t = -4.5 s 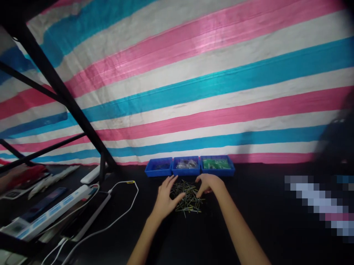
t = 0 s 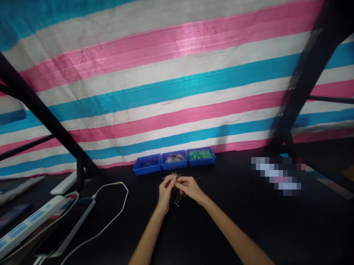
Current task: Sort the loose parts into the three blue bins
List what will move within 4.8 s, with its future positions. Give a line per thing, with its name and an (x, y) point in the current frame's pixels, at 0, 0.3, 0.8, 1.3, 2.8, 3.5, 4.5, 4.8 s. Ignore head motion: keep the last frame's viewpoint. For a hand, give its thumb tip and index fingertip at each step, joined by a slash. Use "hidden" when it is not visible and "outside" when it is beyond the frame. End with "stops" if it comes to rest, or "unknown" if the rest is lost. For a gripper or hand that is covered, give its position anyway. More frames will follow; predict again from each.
pile of thin metal pins: (177, 191) (177, 191) (177, 191) (177, 191) (177, 191) (177, 191) (177, 191) (180, 185)
small dark pin: (175, 181) (174, 180) (174, 176) (152, 162) hidden hidden hidden hidden
small dark pin: hidden hidden hidden hidden (176, 178) (178, 183) (165, 165) hidden
left hand: (175, 179)/(177, 177) (174, 178)/(175, 175) (175, 180)/(174, 177) (153, 161)/(149, 159) (175, 180)/(174, 178) (177, 183)/(177, 182) (166, 169)/(164, 163) (182, 190)/(180, 178)
right hand: (175, 183)/(173, 184) (176, 182)/(174, 183) (179, 177)/(179, 177) (190, 182)/(191, 182) (180, 182)/(180, 182) (176, 188)/(178, 189) (187, 186)/(187, 179) (187, 196)/(186, 177)

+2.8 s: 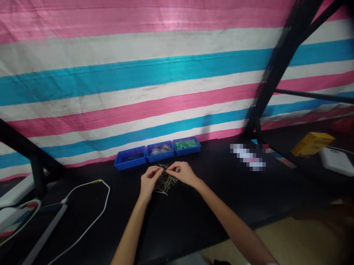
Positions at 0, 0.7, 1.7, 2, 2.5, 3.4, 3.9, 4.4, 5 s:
small dark pin: (164, 169) (166, 174) (151, 157) hidden hidden hidden hidden hidden hidden
small dark pin: hidden hidden hidden hidden hidden (169, 171) (166, 172) (159, 168) (148, 156)
left hand: (163, 171)/(162, 169) (165, 173)/(166, 173) (153, 161)/(151, 155) (171, 180)/(167, 169) (170, 176)/(169, 168) (170, 174)/(171, 172) (165, 171)/(165, 168) (160, 170)/(159, 167) (151, 161)/(146, 153)
right hand: (168, 173)/(168, 173) (165, 179)/(166, 179) (175, 175)/(174, 169) (176, 185)/(173, 167) (174, 174)/(172, 171) (169, 168)/(169, 169) (166, 176)/(166, 175) (173, 167)/(172, 168) (174, 182)/(174, 165)

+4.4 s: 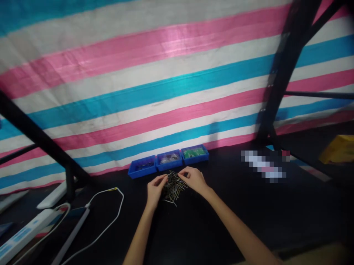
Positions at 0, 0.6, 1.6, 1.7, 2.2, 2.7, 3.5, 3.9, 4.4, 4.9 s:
small dark pin: (167, 176) (157, 164) hidden hidden hidden hidden hidden hidden hidden hidden
small dark pin: hidden hidden hidden hidden (174, 175) (174, 179) (174, 177) (174, 175) (157, 169) hidden
left hand: (167, 178)/(167, 175) (159, 169)/(155, 162) (172, 180)/(172, 174) (171, 180)/(172, 175) (172, 180)/(174, 176) (174, 181)/(175, 179) (174, 181)/(174, 178) (174, 180)/(174, 177) (157, 170)/(154, 166) (155, 163)/(149, 158)
right hand: (180, 175)/(179, 176) (182, 191)/(181, 173) (178, 179)/(178, 177) (178, 179)/(178, 177) (177, 178)/(175, 175) (175, 182)/(174, 173) (175, 175)/(175, 176) (174, 175)/(174, 175) (177, 180)/(176, 179) (174, 178)/(174, 179)

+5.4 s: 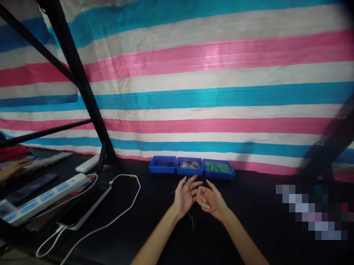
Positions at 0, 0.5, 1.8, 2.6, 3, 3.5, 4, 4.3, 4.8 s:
pile of thin metal pins: (192, 204) (192, 204) (192, 196) (195, 197) stops
small dark pin: hidden hidden hidden (198, 185) (195, 183) (198, 183) (199, 182) (195, 183) (183, 174)
left hand: (186, 177)/(197, 175) (187, 177)/(196, 175) (190, 185)/(192, 184) (198, 188)/(198, 185) (196, 187)/(196, 184) (197, 186)/(197, 185) (198, 186)/(197, 184) (194, 184)/(195, 182) (183, 175)/(181, 173)
right hand: (205, 180)/(199, 192) (200, 183)/(194, 197) (197, 194)/(197, 190) (199, 190)/(196, 181) (198, 190)/(193, 181) (199, 184)/(194, 183) (201, 183)/(197, 181) (197, 187)/(196, 188) (200, 184)/(198, 184)

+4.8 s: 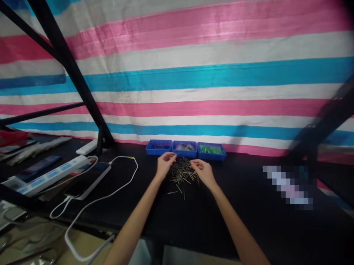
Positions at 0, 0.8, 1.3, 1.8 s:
pile of thin metal pins: (181, 172) (181, 172) (190, 169) (187, 169)
left hand: (175, 155)/(174, 154) (179, 194)/(181, 168) (189, 170)/(189, 162) (185, 169)/(186, 164)
right hand: (191, 163)/(190, 163) (194, 185)/(196, 167) (190, 175)/(189, 170) (189, 172)/(189, 170)

